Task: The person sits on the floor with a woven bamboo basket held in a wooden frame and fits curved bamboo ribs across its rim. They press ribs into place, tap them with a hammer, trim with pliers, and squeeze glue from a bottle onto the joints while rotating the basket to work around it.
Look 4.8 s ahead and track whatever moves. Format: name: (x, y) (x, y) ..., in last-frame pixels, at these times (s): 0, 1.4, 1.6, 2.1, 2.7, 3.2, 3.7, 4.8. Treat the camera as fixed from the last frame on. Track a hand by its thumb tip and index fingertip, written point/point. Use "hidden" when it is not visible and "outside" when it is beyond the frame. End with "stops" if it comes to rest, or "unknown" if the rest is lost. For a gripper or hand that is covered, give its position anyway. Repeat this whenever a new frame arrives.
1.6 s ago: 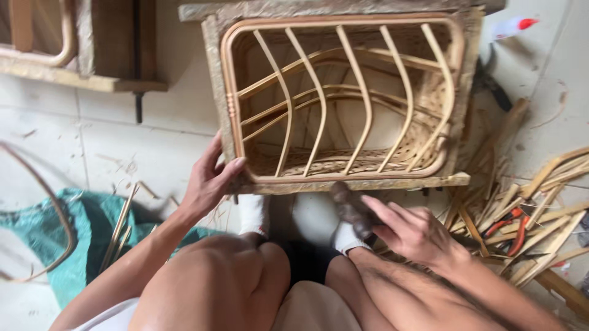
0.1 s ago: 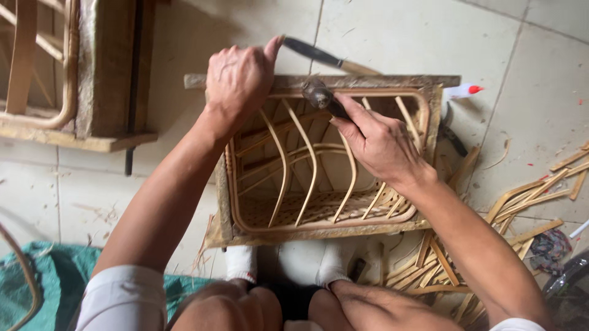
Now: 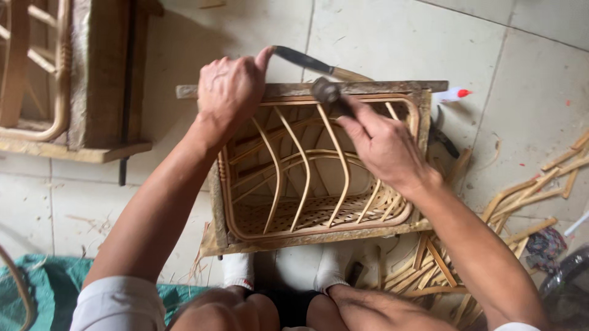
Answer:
bamboo basket in wooden frame: (315, 165) (332, 148) (328, 146) (304, 162) (294, 158) (288, 157) (280, 156) (277, 133)
ball-peen hammer: (331, 97) (215, 135) (225, 197) (462, 208) (399, 256) (407, 218) (404, 232) (428, 97)
left hand: (270, 52)/(248, 93) (209, 199)/(224, 185) (200, 203)/(224, 189) (251, 265)/(258, 236) (245, 269)/(267, 236) (241, 249)/(246, 224) (236, 251)/(241, 227) (218, 185)/(208, 190)
right hand: (353, 121)/(349, 107) (243, 153)/(226, 129) (250, 212)/(234, 184) (460, 239)/(450, 238) (402, 270)/(407, 257) (410, 244)/(406, 240) (410, 258)/(408, 245) (417, 116)/(419, 118)

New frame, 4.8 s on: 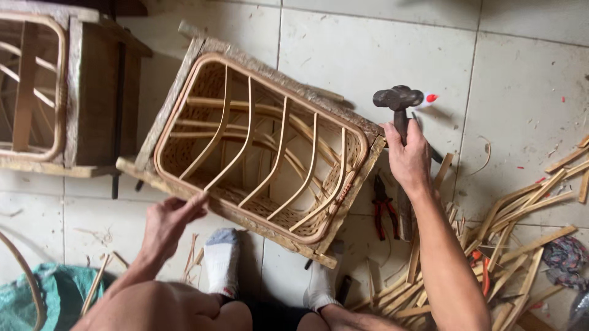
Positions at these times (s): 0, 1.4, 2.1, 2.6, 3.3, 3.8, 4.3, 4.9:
bamboo basket in wooden frame: (260, 149) (290, 118) (289, 128) (266, 138) (264, 139) (273, 141) (273, 149) (244, 174)
ball-peen hammer: (399, 106) (56, 206) (179, 205) (351, 240) (353, 132) (303, 2) (393, 167) (392, 194)
left hand: (201, 198)/(197, 204) (239, 231)/(229, 193) (227, 220)/(231, 196) (223, 223)/(220, 195) (221, 220)/(218, 196) (225, 221)/(218, 196) (214, 63)/(220, 26) (177, 109)/(158, 98)
right hand: (389, 124)/(394, 127) (232, 200)/(220, 174) (302, 217)/(294, 197) (374, 262)/(374, 247) (371, 148)/(364, 148) (346, 49)/(341, 60) (396, 192)/(401, 175) (392, 222)/(394, 210)

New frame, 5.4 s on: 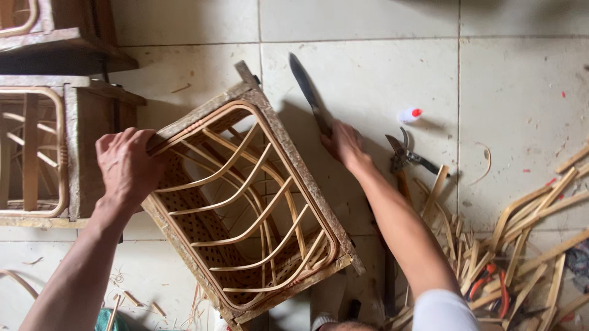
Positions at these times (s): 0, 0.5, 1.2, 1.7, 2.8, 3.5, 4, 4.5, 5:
bamboo basket in wooden frame: (245, 206) (274, 174) (263, 173) (275, 172) (281, 167) (285, 169) (283, 171) (277, 173) (275, 175)
glue bottle with red cap: (410, 115) (410, 115) (410, 115) (388, 91) (244, 82) (259, 78) (287, 77) (306, 74) (310, 74)
knife with wooden handle: (311, 97) (458, 270) (433, 280) stops
left hand: (170, 147)/(155, 137) (223, 98)/(218, 84) (206, 203)/(202, 183) (207, 189)/(207, 176) (219, 109)/(190, 84) (219, 114)/(190, 89) (216, 117)/(191, 88) (209, 114)/(191, 85) (206, 117)/(189, 86)
right hand: (330, 113)/(322, 133) (426, 297)/(435, 291) (412, 125)/(445, 109) (378, 101)/(386, 87) (264, 86)/(256, 70) (276, 87)/(269, 69) (301, 84)/(298, 66) (317, 84)/(315, 64) (321, 80)/(321, 64)

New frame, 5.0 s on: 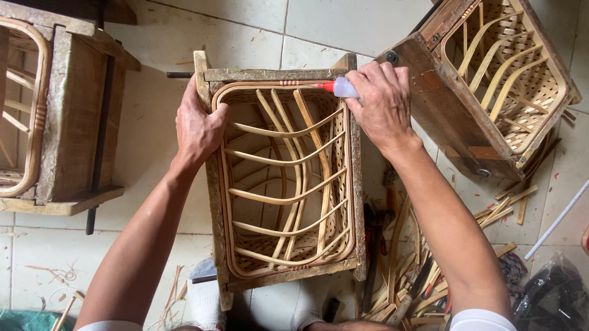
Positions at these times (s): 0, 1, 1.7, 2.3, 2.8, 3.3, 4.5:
bamboo basket in wooden frame: (283, 177) (272, 175) (277, 175) (272, 170) (270, 165) (270, 162) (282, 178)
glue bottle with red cap: (342, 87) (359, 157) (361, 179) (360, 201) (357, 216) (358, 246) (364, 268)
left hand: (221, 106)/(204, 68) (212, 108)/(201, 78) (217, 106)/(202, 74) (212, 105)/(201, 76) (212, 104)/(201, 73) (214, 106)/(198, 71) (230, 270)/(217, 233)
right hand: (344, 93)/(350, 79) (361, 155)/(355, 161) (362, 175)/(355, 178) (360, 198)/(355, 201) (359, 213)/(357, 221) (359, 247)/(355, 249) (363, 276)/(368, 255)

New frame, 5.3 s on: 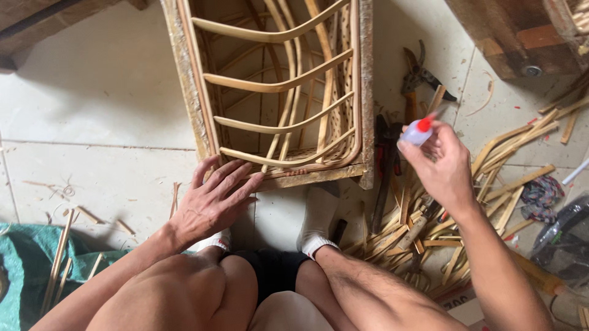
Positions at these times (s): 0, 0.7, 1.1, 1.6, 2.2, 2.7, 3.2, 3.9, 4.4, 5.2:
bamboo basket in wooden frame: (276, 69) (247, 54) (245, 60) (241, 50) (255, 53) (261, 53) (267, 56) (272, 56) (271, 61) (279, 60)
ball-peen hammer: (390, 143) (390, 143) (390, 143) (400, 171) (419, 176) stops
glue bottle with red cap: (418, 132) (358, 116) stops
red-handled pliers: (385, 152) (385, 152) (385, 152) (385, 152) (386, 155) (360, 151) (329, 123) (311, 126) (341, 113) (324, 124)
left hand: (249, 201)/(258, 173) (209, 180)/(212, 168) (241, 190)/(269, 169) (240, 183)/(271, 164) (250, 182)/(278, 159) (256, 180)/(284, 157) (270, 181)/(292, 154) (272, 180)/(293, 153) (271, 174)/(285, 145) (274, 161)/(279, 156)
right hand: (403, 147)/(415, 127) (342, 117)/(352, 97) (391, 166)/(408, 156) (377, 197)/(392, 190) (384, 172)/(402, 158) (401, 189)/(384, 160) (385, 137)/(351, 124) (368, 137)/(373, 128) (404, 103)/(363, 93) (382, 118)/(384, 100)

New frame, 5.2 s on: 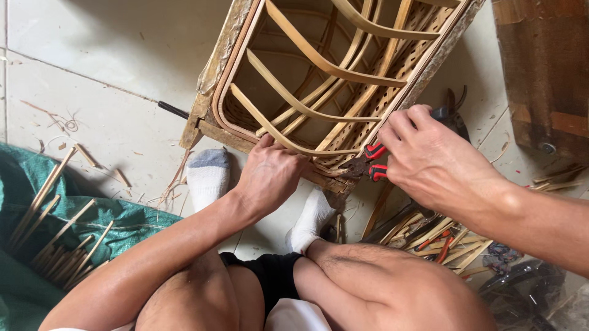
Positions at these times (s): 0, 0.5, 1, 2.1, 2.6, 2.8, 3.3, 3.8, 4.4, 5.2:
bamboo basket in wooden frame: (333, 72) (335, 67) (337, 69) (329, 81) (329, 81) (329, 81) (329, 81) (329, 81) (335, 65) (337, 45)
glue bottle with red cap: (384, 146) (384, 146) (384, 146) (384, 146) (387, 143) (402, 174) (347, 203) (347, 199) (323, 185) (299, 171)
red-handled pliers: (370, 164) (351, 167) (349, 175) (361, 177) (361, 177) (361, 177) (361, 177) (361, 177) hidden hidden
left hand: (298, 169)/(303, 165) (237, 153)/(233, 162) (254, 148)/(251, 158) unknown
right hand: (418, 171)/(426, 154) (391, 193)/(372, 166) (383, 194)/(383, 184) (350, 199)/(352, 198) (368, 137)/(389, 125) (384, 169)/(404, 158) (342, 214)/(353, 190) (348, 213)/(355, 188) (323, 194)/(332, 173) (302, 181)/(309, 159)

